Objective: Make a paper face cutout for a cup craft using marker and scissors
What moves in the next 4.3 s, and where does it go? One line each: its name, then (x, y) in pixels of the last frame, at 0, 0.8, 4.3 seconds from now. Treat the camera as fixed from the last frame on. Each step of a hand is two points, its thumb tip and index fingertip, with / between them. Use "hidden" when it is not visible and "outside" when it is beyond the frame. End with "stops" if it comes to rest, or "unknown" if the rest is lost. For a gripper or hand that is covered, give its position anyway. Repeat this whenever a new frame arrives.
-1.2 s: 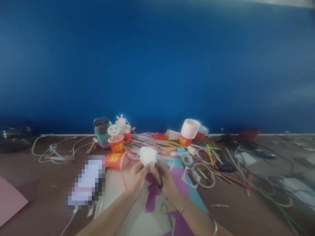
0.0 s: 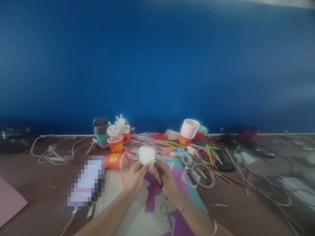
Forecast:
white paper cutout with green outline: (147, 155) (147, 155) (141, 158)
left hand: (150, 162)/(152, 163) (150, 162)/(151, 162) (145, 161)/(142, 158)

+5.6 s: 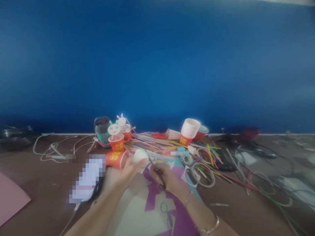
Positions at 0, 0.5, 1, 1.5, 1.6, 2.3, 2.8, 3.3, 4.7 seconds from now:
left hand: (146, 161)/(144, 159) (146, 161)/(143, 158) (142, 155)/(144, 153) (146, 157)/(144, 153) (147, 158)/(145, 154) (149, 160)/(147, 156) (149, 160)/(147, 156) (149, 160)/(147, 157) (148, 158)/(145, 152)

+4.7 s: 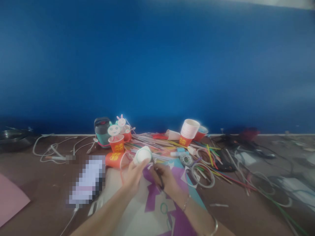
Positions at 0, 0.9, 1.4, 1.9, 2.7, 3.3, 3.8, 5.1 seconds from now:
left hand: (148, 159)/(145, 152) (147, 158)/(145, 152) (146, 159)/(145, 153) (146, 160)/(145, 154) (145, 161)/(145, 154) (146, 159)/(148, 153) (149, 160)/(150, 157) (149, 159)/(148, 155)

